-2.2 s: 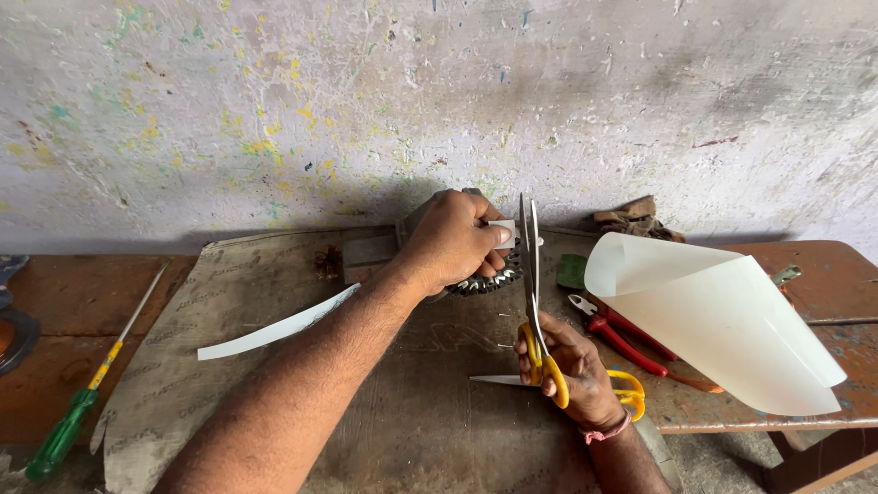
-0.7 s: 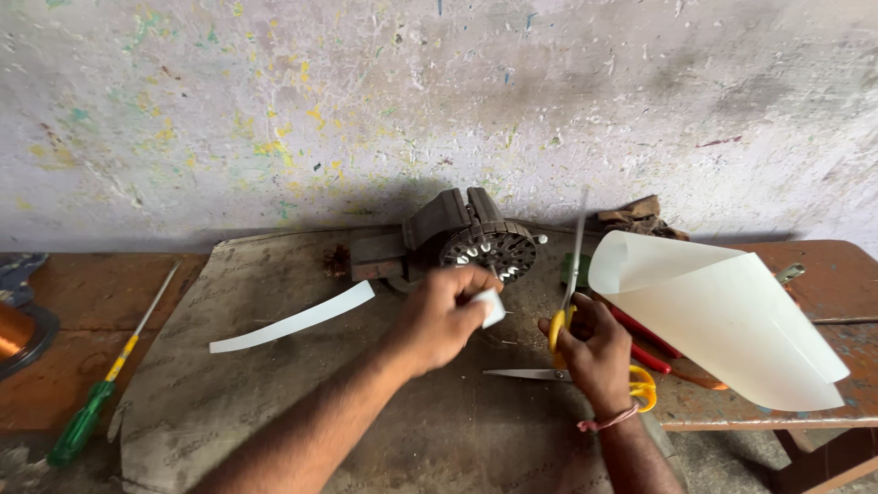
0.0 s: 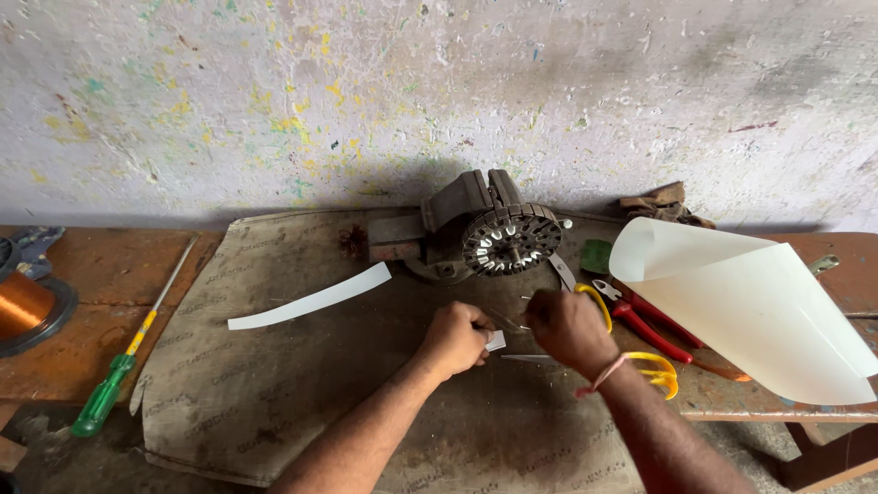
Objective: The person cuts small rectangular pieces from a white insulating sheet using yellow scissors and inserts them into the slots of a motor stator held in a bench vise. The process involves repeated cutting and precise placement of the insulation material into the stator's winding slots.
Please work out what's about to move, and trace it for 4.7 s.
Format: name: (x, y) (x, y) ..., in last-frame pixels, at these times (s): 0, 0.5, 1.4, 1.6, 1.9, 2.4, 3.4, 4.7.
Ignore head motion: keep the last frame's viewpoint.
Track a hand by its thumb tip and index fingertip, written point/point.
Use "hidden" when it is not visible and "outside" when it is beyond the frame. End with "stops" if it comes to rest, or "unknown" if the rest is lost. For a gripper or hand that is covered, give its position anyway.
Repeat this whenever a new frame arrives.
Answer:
left hand: (489, 332)/(490, 331) (490, 335)/(488, 284) (481, 334)/(489, 315) (482, 336)/(490, 316) (482, 339)/(489, 317) (483, 337)/(487, 319) (491, 342)/(483, 325) (495, 349)/(490, 327)
right hand: (531, 314)/(533, 315) (501, 334)/(497, 322) (507, 338)/(502, 335) (506, 338)/(500, 334) (507, 340)/(502, 338) (507, 342)/(498, 336) (546, 363)/(528, 339) (513, 324)/(515, 321)

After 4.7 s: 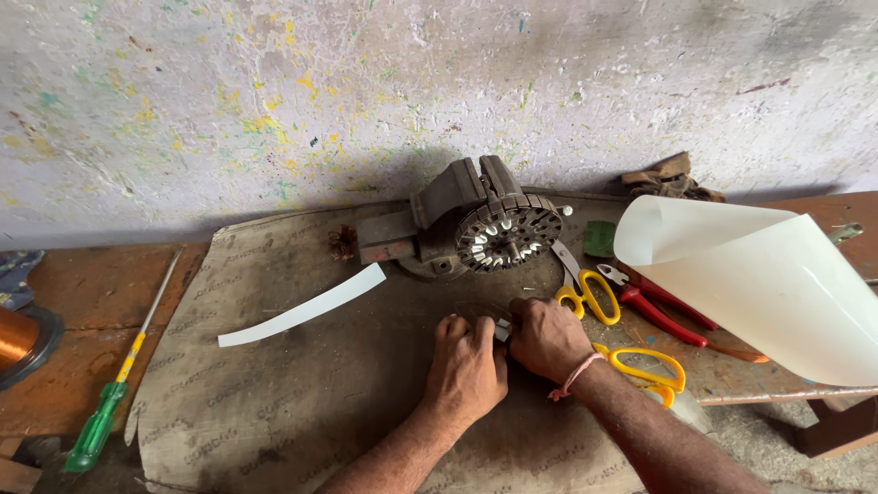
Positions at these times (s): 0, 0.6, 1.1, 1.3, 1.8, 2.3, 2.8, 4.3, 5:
left hand: (497, 353)/(490, 331) (501, 357)/(501, 293) (507, 352)/(505, 302) (505, 346)/(506, 291) (502, 346)/(499, 298) (494, 351)/(492, 318) (498, 344)/(492, 316) (478, 346)/(492, 295) (499, 336)/(488, 325)
right hand: (514, 324)/(517, 321) (521, 314)/(529, 312) (523, 323)/(528, 311) (523, 322)/(527, 308) (520, 317)/(525, 313) (520, 324)/(521, 323) (531, 321)/(533, 318) (528, 363)/(507, 345) (567, 299)/(583, 285)

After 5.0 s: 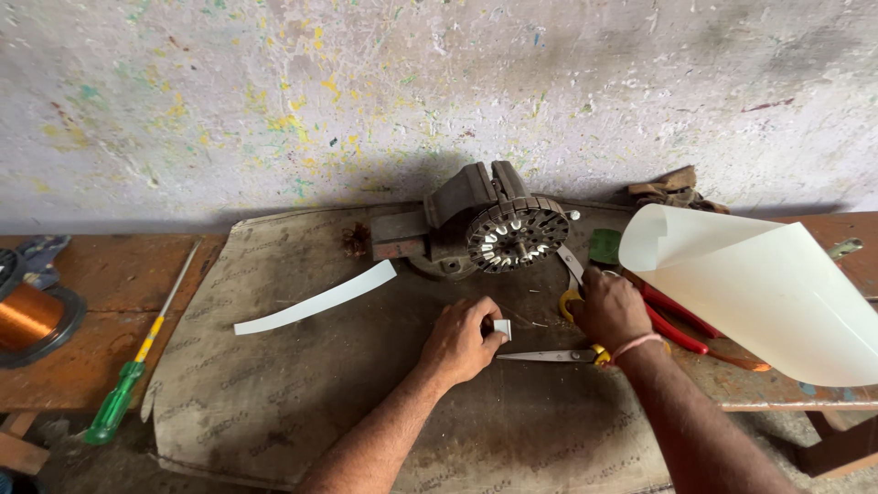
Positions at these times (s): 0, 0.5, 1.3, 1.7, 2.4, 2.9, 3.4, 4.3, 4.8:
yellow-handled scissors: (576, 280) (610, 274) (592, 302) (585, 305) (583, 304) (583, 303) (584, 302) (601, 304) (585, 287)
small white insulation piece: (502, 329) (491, 311) (546, 213) (560, 222) (566, 220) (562, 219) (561, 220) (551, 260) (510, 261)
left hand: (504, 334)/(494, 323) (491, 312)/(499, 290) (550, 219)/(550, 219) (563, 220)/(557, 223) (568, 219)/(563, 225) (561, 219)/(555, 225) (560, 219)/(554, 226) (552, 271)/(532, 265) (502, 261)/(501, 257)
right hand: (572, 302)/(587, 289) (608, 303)/(618, 253) (575, 371)/(586, 284) (572, 377)/(580, 289) (565, 373)/(573, 288) (568, 365)/(572, 288) (568, 362)/(571, 288) (566, 309)/(594, 297) (570, 312)/(570, 311)

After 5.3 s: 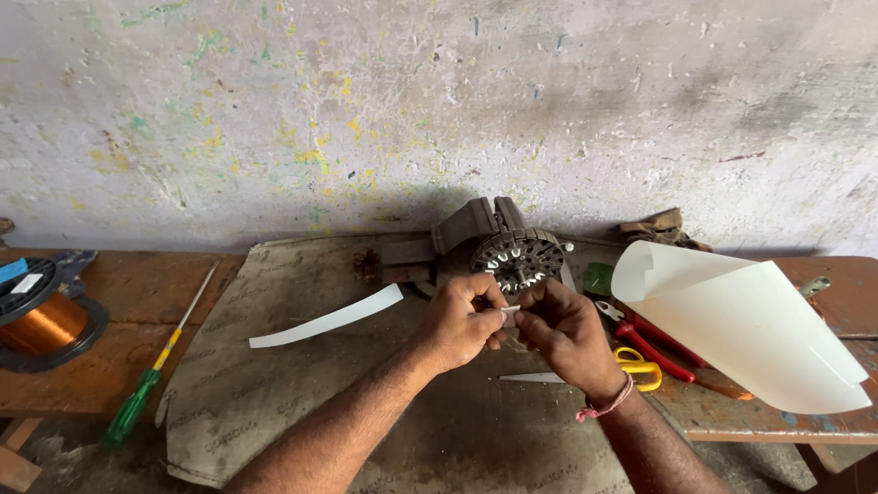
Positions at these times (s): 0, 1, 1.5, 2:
small white insulation piece: (509, 314) (506, 315) (509, 298) (527, 275)
left hand: (503, 312)/(499, 316) (499, 317)/(496, 315) (501, 298)/(498, 295) (487, 293)/(492, 285)
right hand: (520, 316)/(521, 311) (518, 328)/(515, 314) (512, 316)/(511, 296) (526, 288)/(533, 276)

